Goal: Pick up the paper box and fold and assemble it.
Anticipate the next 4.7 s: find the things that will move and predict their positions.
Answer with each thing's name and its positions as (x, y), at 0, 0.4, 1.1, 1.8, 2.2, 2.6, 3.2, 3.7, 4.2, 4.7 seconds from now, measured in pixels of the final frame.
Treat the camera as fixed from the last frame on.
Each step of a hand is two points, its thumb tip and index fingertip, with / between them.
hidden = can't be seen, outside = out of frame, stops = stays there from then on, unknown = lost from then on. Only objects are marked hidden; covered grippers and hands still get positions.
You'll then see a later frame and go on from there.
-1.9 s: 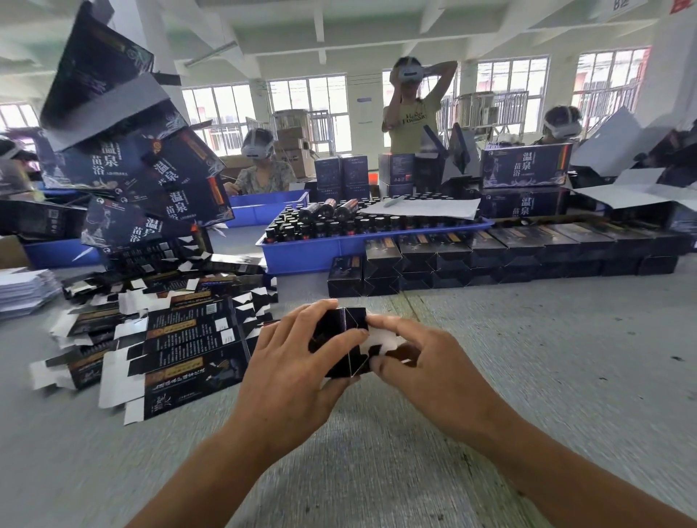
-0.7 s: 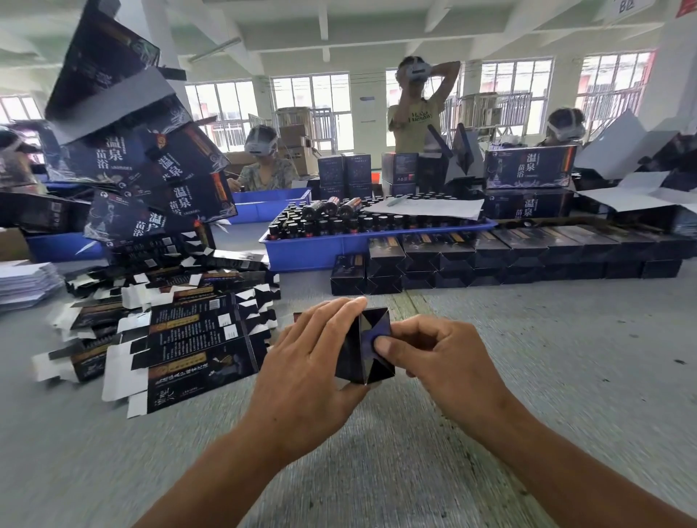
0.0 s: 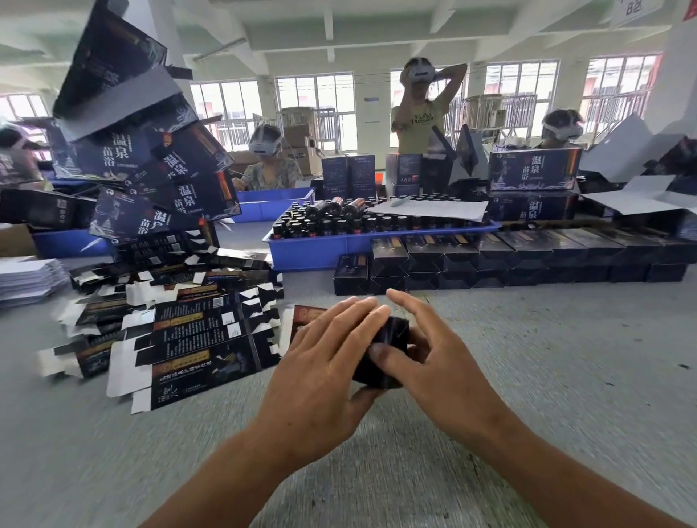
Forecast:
black printed paper box: (354, 343) (359, 317) (372, 359) (372, 364) (372, 364) (372, 363) (336, 343) (327, 310) (349, 259) (354, 258)
left hand: (389, 383)/(381, 305) (342, 310)/(318, 277) (361, 333)/(357, 293) (347, 317)/(356, 300) (345, 312)/(336, 297) (350, 327)/(355, 304) (312, 315)/(289, 288) (300, 323)/(290, 312) (345, 345)/(333, 323) (314, 338)/(312, 317)
right hand: (370, 348)/(383, 290) (397, 373)/(389, 336) (392, 319)/(385, 282) (400, 313)/(389, 294) (397, 316)/(390, 300) (400, 314)/(388, 308) (348, 406)/(345, 318) (350, 367)/(338, 312) (368, 274)/(355, 247) (348, 348)/(332, 322)

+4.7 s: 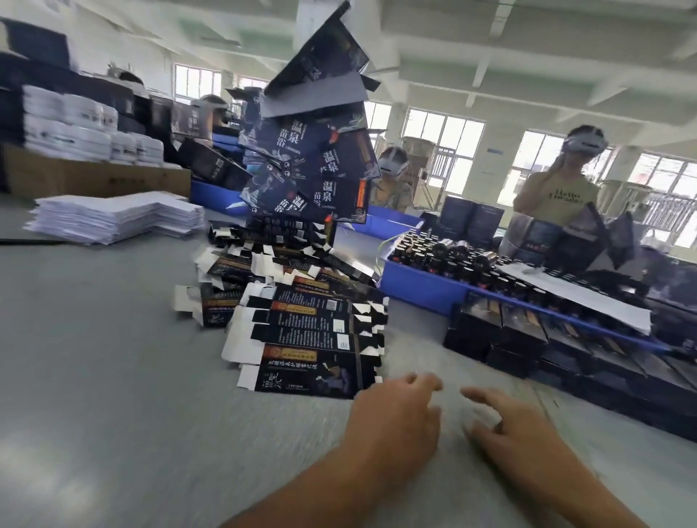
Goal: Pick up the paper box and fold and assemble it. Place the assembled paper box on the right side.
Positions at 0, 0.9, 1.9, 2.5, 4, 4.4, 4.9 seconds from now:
black printed paper box: (305, 356) (392, 456) (497, 498) (496, 462) (519, 439) (516, 430) (529, 439)
left hand: (438, 397)/(439, 370) (506, 505)/(439, 426) outside/(560, 439) outside/(548, 417) (521, 502)/(551, 443) (508, 486)/(534, 434) (526, 500)/(545, 446)
right hand: (466, 424)/(453, 383) (510, 490)/(509, 457) (572, 470)/(559, 472) (565, 480)/(559, 469) (593, 465)/(575, 426) (562, 494)/(556, 413) (567, 474)/(595, 421)

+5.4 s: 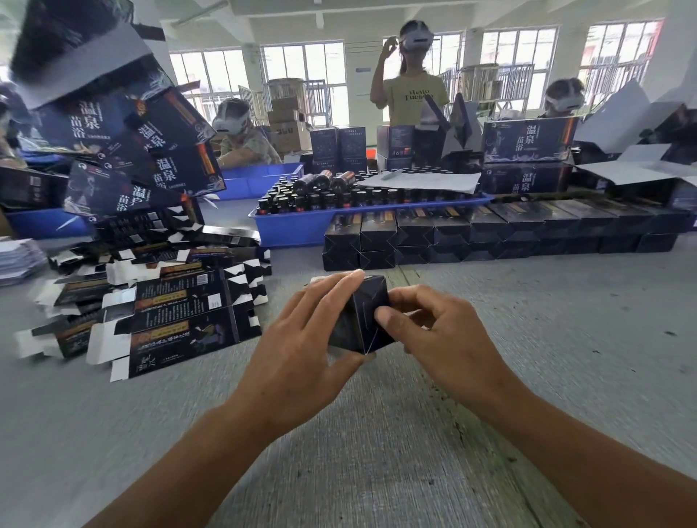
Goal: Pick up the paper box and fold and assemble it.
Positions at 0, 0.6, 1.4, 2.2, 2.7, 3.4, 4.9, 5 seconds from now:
black printed paper box: (351, 314) (352, 316) (340, 299) (372, 338) (374, 343) (373, 340) (365, 327) (364, 327)
left hand: (366, 358)/(355, 269) (369, 359)/(355, 274) (318, 285)/(306, 260) (340, 285)/(356, 273) (342, 295)/(351, 277) (341, 294)/(349, 262) (356, 318)/(329, 251) (356, 322)/(320, 248)
right hand: (377, 309)/(377, 296) (377, 313)/(377, 304) (373, 334)/(392, 310) (409, 280)/(386, 267) (410, 272)/(394, 245) (404, 284)/(389, 268) (393, 295)/(382, 251) (390, 295)/(383, 247)

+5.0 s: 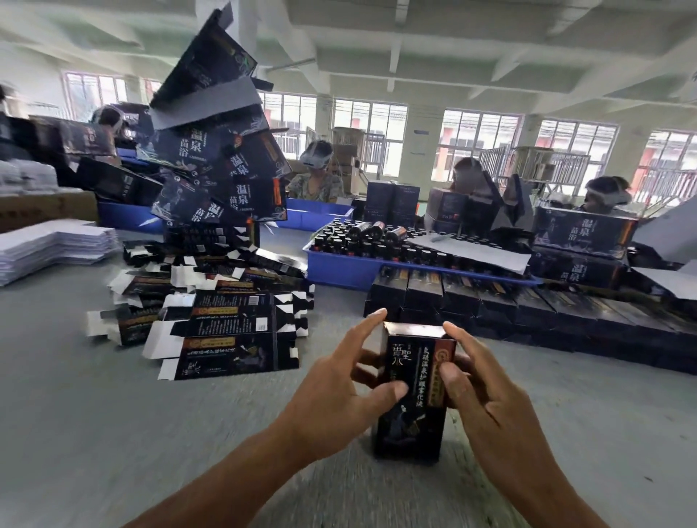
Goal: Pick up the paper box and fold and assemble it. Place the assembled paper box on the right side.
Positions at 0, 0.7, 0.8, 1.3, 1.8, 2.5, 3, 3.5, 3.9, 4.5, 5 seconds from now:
black printed paper box: (413, 391) (364, 351) (358, 323) (353, 294) stops
pile of flat black box blanks: (217, 315) (217, 315) (217, 315) (217, 315) (217, 315) (223, 313) (216, 337) (204, 356) (196, 368) stops
left hand: (406, 383)/(386, 305) (326, 333)/(331, 347) (339, 357)/(337, 366) (354, 371)/(349, 365) (348, 372)/(343, 374) (290, 270)/(287, 260) (284, 282)/(269, 284) unknown
right hand: (447, 367)/(451, 320) (375, 412)/(373, 349) (362, 360)/(367, 311) (356, 310)/(353, 295) (348, 332)/(335, 318) (363, 415)/(359, 395) unknown

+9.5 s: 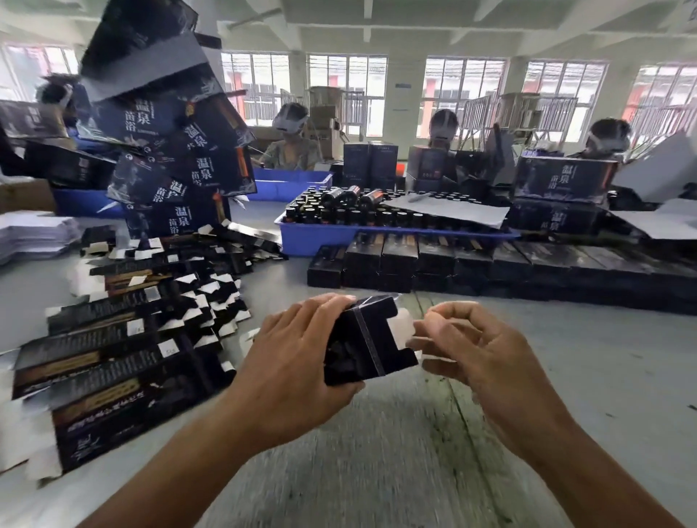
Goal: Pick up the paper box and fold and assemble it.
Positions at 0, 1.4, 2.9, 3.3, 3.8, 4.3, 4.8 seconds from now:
black printed paper box: (343, 343) (358, 356) (362, 351) (372, 358) (370, 360) (378, 322) (351, 364)
left hand: (369, 386)/(353, 295) (363, 390)/(376, 326) (385, 397)/(367, 308) (392, 407)/(372, 316) (392, 409)/(371, 311) (372, 373)/(358, 304) (342, 337)/(322, 282)
right hand: (434, 321)/(422, 319) (407, 348)/(386, 328) (391, 355)/(386, 335) (390, 359)/(389, 343) (387, 356)/(391, 337) (406, 346)/(425, 329) (390, 363)/(398, 318)

